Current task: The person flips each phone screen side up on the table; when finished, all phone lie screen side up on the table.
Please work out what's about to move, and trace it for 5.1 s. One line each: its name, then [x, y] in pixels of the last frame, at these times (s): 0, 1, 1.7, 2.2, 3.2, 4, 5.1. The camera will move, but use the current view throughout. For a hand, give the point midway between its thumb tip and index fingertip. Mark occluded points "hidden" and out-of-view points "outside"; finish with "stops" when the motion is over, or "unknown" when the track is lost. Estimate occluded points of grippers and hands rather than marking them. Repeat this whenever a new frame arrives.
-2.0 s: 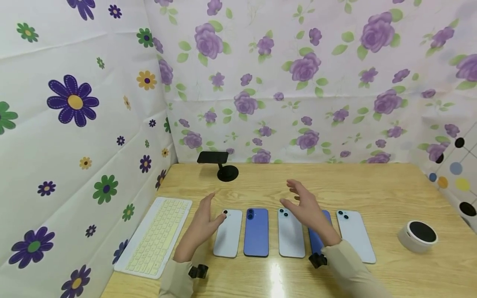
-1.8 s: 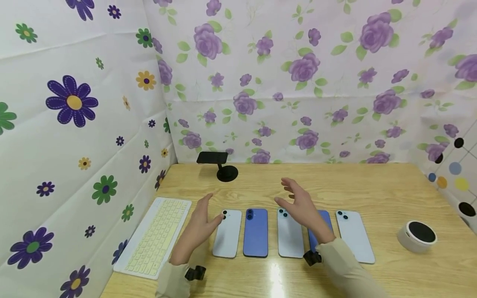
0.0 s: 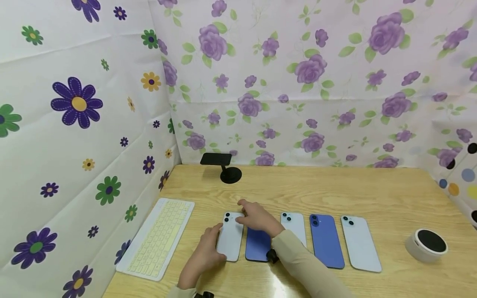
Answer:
left hand: [223, 238] [224, 244] [226, 241] [232, 235] [229, 225] [222, 222] [217, 223]

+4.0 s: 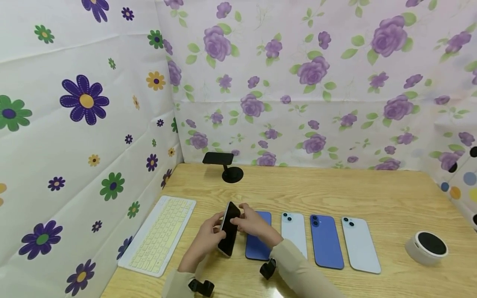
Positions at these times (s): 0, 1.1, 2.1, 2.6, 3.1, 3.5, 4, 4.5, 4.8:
left hand: [223, 220] [218, 221] [224, 217] [242, 218] [252, 231] [253, 239] [253, 240] [251, 238] [259, 236]
right hand: [232, 209] [233, 210] [241, 207] [253, 203] [258, 207] [257, 209] [258, 206] [259, 200] [261, 199]

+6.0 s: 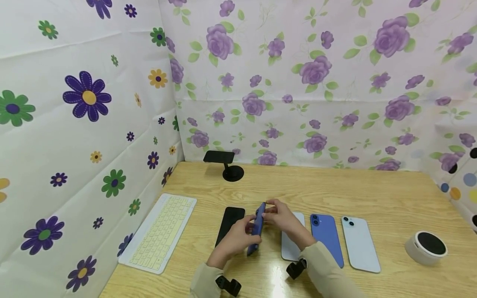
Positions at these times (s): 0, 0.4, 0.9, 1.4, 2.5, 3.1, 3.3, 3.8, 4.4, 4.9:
left hand: [256, 224] [257, 224] [253, 224] [251, 228] [251, 224] [261, 219] [270, 220] [285, 229] [289, 238] [286, 238]
right hand: [261, 206] [259, 211] [260, 213] [263, 215] [266, 214] [277, 205] [284, 202] [291, 203] stops

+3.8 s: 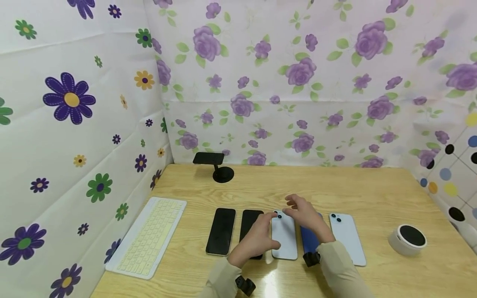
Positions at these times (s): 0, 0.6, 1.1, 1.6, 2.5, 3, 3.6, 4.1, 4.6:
left hand: [275, 227] [279, 237] [276, 237] [274, 233] [275, 232] [283, 224] [286, 226] [282, 226] [279, 224]
right hand: [280, 202] [279, 206] [279, 206] [279, 205] [283, 199] [285, 198] [285, 198] [284, 206] [278, 215]

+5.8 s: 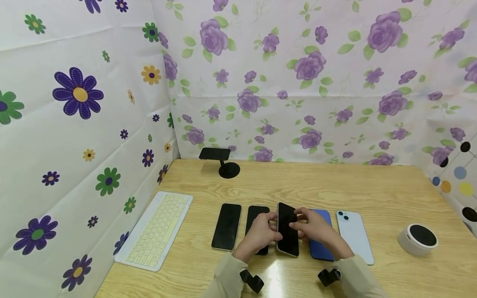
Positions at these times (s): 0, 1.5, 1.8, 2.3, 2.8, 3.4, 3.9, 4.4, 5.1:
left hand: [277, 223] [288, 215] [302, 214] [315, 228] [320, 240] [317, 240] [316, 240] [316, 239] [321, 231]
right hand: [288, 216] [305, 205] [310, 201] [315, 205] [313, 207] [312, 208] [312, 208] [316, 205] [320, 200]

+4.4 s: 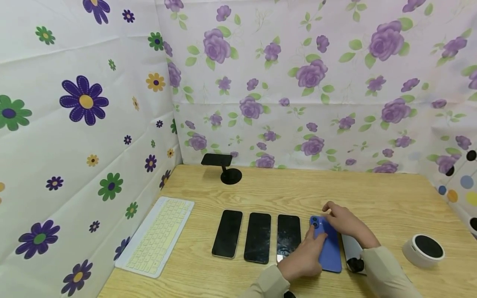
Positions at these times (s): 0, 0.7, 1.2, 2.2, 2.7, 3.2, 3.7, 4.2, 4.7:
large blue smartphone: [326, 243] [326, 242] [323, 239] [314, 237] [314, 237] [318, 239] [319, 240] stops
left hand: [318, 248] [324, 239] [322, 231] [316, 225] [315, 224] [317, 227] [311, 233] [306, 226] [306, 224]
right hand: [318, 212] [322, 207] [320, 203] [313, 207] [310, 218] [314, 223] [317, 227] stops

